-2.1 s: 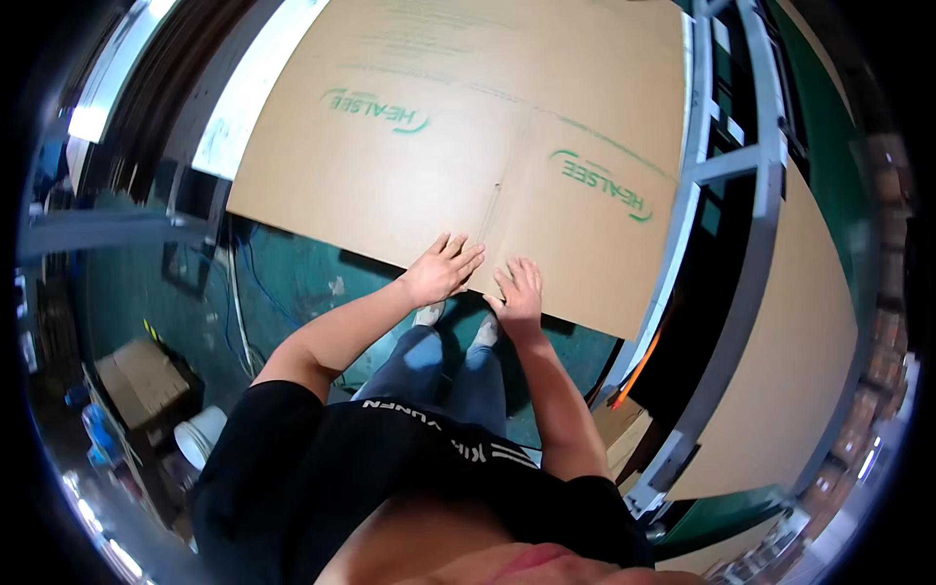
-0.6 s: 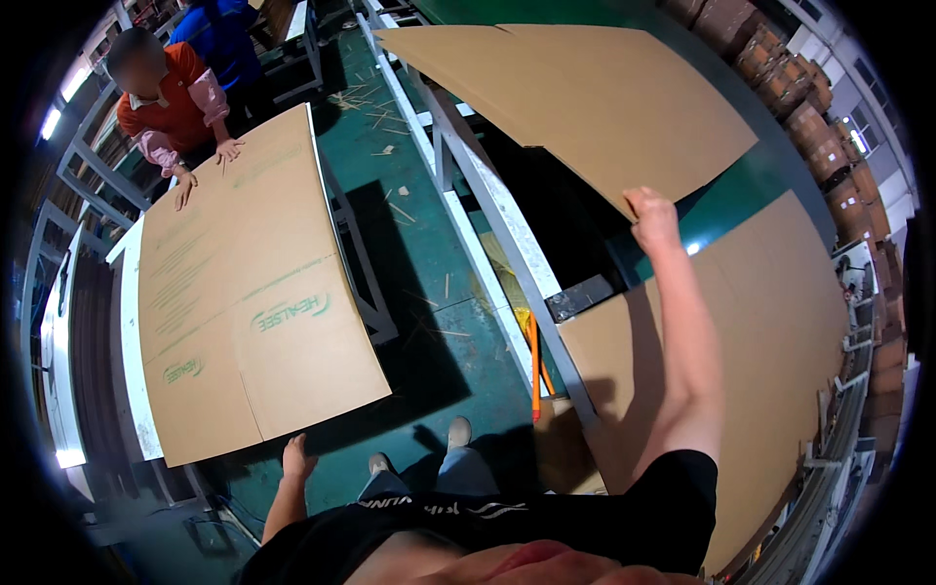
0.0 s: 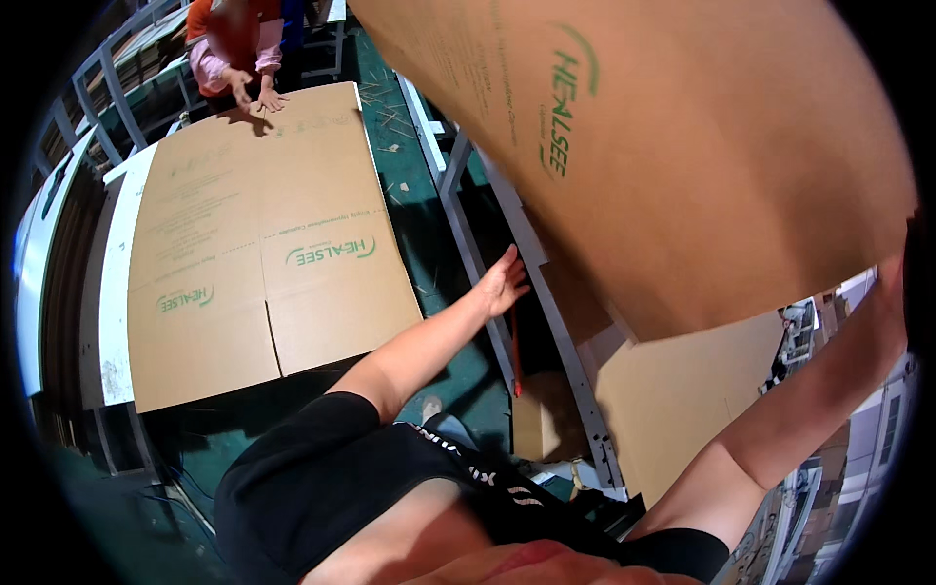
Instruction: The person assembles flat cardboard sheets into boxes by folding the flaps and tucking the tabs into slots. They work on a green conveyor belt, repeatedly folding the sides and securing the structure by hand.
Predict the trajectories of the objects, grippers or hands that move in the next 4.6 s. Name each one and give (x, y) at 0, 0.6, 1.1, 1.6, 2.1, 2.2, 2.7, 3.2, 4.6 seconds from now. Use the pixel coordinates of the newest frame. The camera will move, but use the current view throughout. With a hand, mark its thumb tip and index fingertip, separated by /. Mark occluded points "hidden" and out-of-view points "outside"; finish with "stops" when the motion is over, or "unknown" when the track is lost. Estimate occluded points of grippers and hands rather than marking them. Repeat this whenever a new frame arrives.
brown HEALSEE cardboard box blank: (551, 166) (495, 194) (336, 221) (286, 275) (310, 283) (300, 292) (259, 289) (246, 310) (251, 283)
left hand: (513, 249)/(519, 254) (411, 272)/(413, 270) (182, 348)/(187, 345) (256, 377)/(243, 352) (268, 328)/(252, 310) (266, 329)/(250, 311) (267, 309)/(255, 290) (274, 398)/(265, 385) (277, 393)/(256, 362)

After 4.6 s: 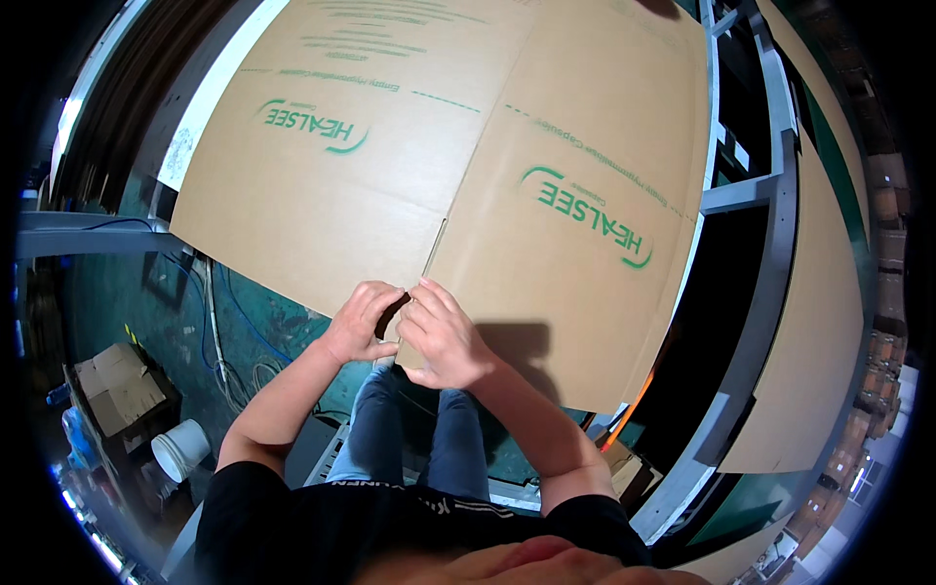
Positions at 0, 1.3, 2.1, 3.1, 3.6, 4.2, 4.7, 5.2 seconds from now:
brown HEALSEE cardboard box blank: (468, 168) (457, 172) (454, 176) (451, 182) (483, 128) (435, 102) (463, 100) (463, 100)
brown HEALSEE cardboard box blank: hidden (832, 301) (832, 301) (832, 301) (832, 301) (847, 228) (896, 295) hidden
left hand: (402, 345)/(401, 291) (417, 352)/(428, 335) (431, 343)/(439, 334) (399, 343)/(403, 309) (386, 335)/(414, 300) (343, 331)/(329, 290) (498, 215)/(479, 174) (786, 417)/(787, 422)
right hand: (411, 364)/(406, 332) (458, 381)/(452, 364) (457, 343)/(436, 317) (426, 349)/(405, 314) (622, 337)/(647, 316) (794, 236)/(798, 226) (866, 425)/(875, 415) unknown

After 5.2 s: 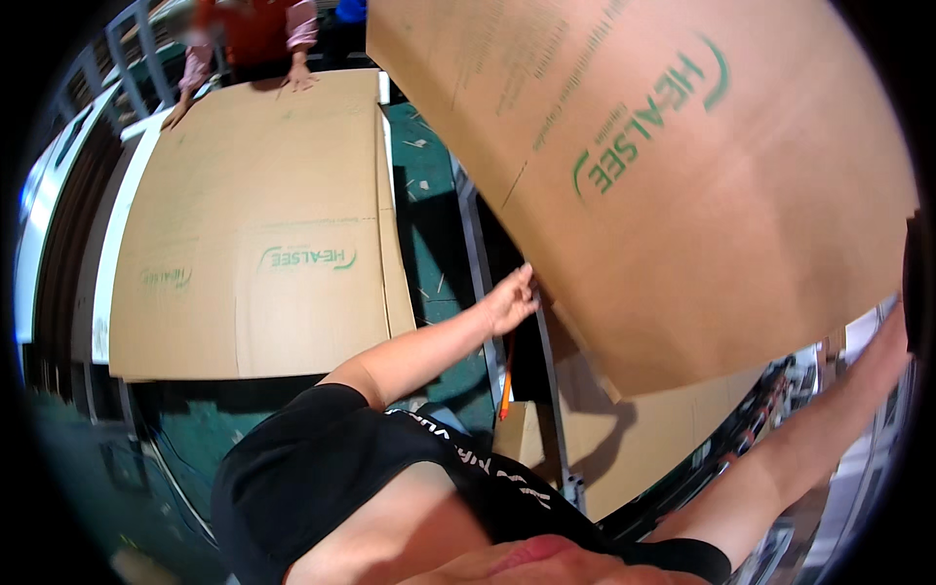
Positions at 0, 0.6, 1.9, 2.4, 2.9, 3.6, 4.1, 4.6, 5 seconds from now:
brown HEALSEE cardboard box blank: (658, 175) (493, 220) (212, 269) (221, 280) (150, 309) (200, 273) (218, 256) (232, 259) (215, 251)
left hand: (521, 268)/(538, 271) (381, 284)/(378, 275) (221, 381)/(220, 367) (218, 387)/(217, 367) (225, 385)/(222, 364) (213, 378)/(218, 362) (247, 414)/(257, 400) (255, 403)/(267, 388) (257, 398)/(263, 375)

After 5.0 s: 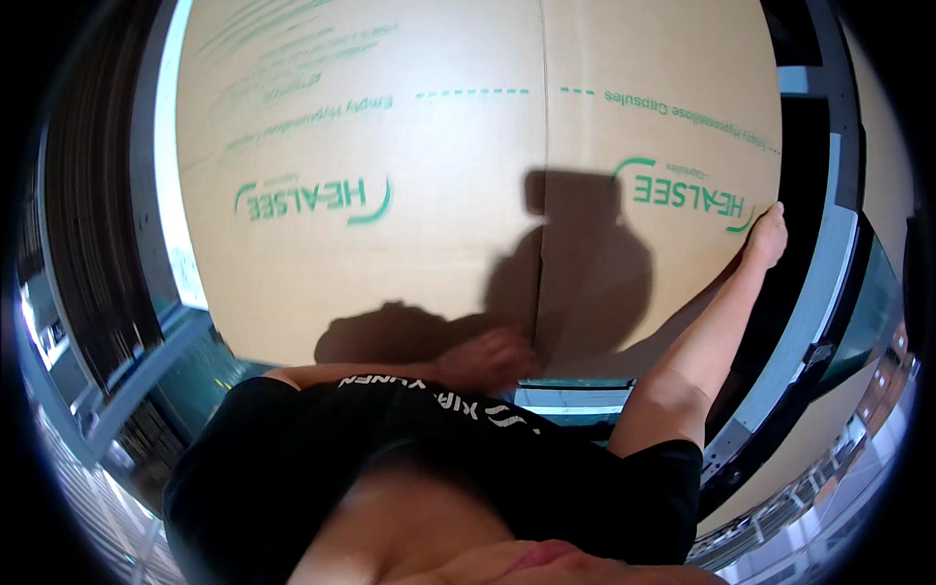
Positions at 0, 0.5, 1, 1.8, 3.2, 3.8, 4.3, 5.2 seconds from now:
brown HEALSEE cardboard box blank: (483, 161) (522, 302) (517, 227) (588, 66) (878, 301) (878, 301) hidden hidden
brown HEALSEE cardboard box blank: hidden (818, 516) (818, 516) (871, 372) hidden hidden (596, 123) outside
left hand: (514, 387)/(531, 357) (523, 364)/(538, 322) (523, 358)/(536, 322) (461, 311)/(468, 274) (858, 311)/(855, 294) (722, 481)/(718, 382) (212, 335)/(189, 318) (509, 330)/(514, 325)
right hand: (777, 200)/(769, 212) (768, 179)/(753, 188) (749, 185)/(747, 192) (742, 431)/(756, 424) (861, 319)/(852, 306) (835, 385)/(841, 356) (479, 397)/(452, 392) (821, 329)/(826, 320)

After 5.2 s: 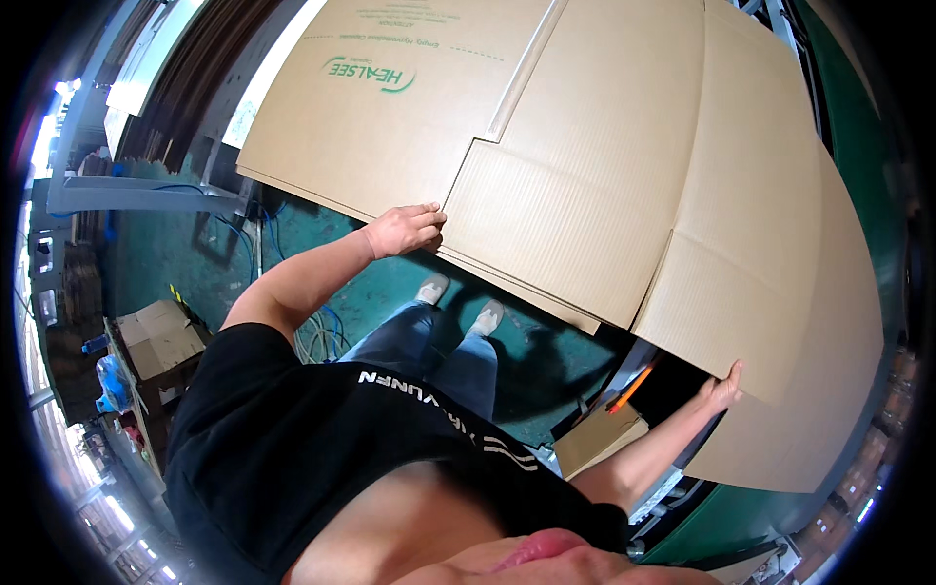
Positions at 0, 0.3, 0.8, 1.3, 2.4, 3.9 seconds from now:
brown HEALSEE cardboard box blank: (526, 161) (481, 139) (463, 137) (470, 129) (459, 105) (435, 136)
left hand: (430, 239)/(435, 233) (438, 241)/(438, 235) (437, 252)/(439, 241) (438, 246)/(437, 215) (446, 252)/(451, 220) (463, 300)/(464, 295)
right hand: (738, 360)/(746, 357) (641, 309)/(680, 286) (463, 249)/(458, 223) (453, 265)/(446, 233) (459, 253)/(451, 227) (498, 296)/(518, 275)

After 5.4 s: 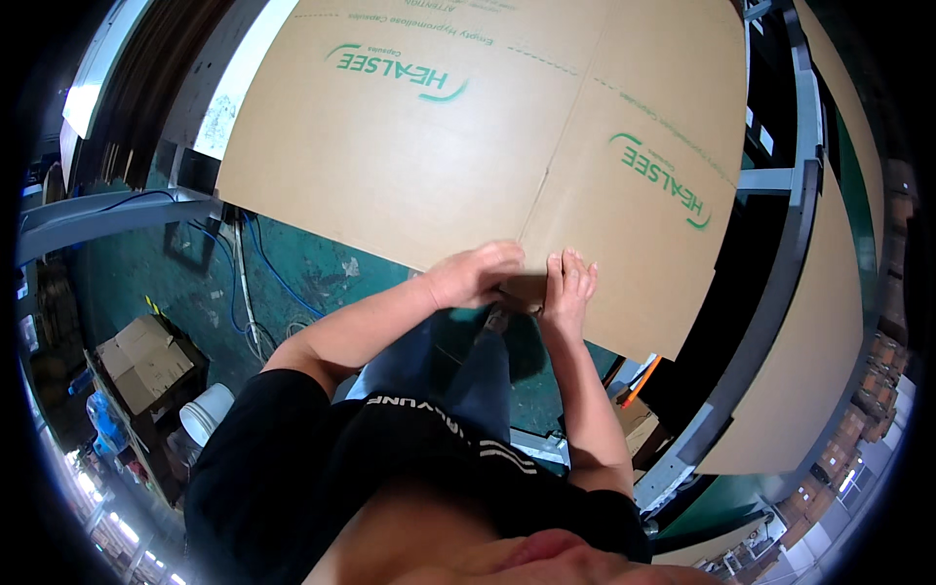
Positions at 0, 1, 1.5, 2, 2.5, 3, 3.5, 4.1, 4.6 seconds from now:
brown HEALSEE cardboard box blank: (505, 132) (511, 146) (516, 118) (525, 126) (529, 113) (558, 117) (613, 112) (617, 101) (617, 101)
brown HEALSEE cardboard box blank: hidden (755, 526) (755, 526) (755, 526) (755, 526) (755, 526) (755, 526) (879, 397) hidden
thin cardboard scrap strip: hidden hidden hidden (653, 299) (686, 372) (642, 369) hidden hidden hidden
left hand: (495, 299)/(521, 264) (495, 288)/(519, 256) (498, 290)/(520, 254) (494, 291)/(517, 256) (484, 294)/(506, 257) (478, 286)/(507, 254) (447, 260)/(461, 222) (425, 279)/(423, 244) (669, 268)/(690, 246)
right hand: (548, 289)/(554, 258) (686, 280)/(693, 272) (691, 294)/(696, 290) (677, 297)/(676, 304) (735, 338)/(729, 361) (629, 391)/(639, 383) (727, 414)/(746, 400) (790, 303)/(791, 300) (819, 467)/(831, 459)

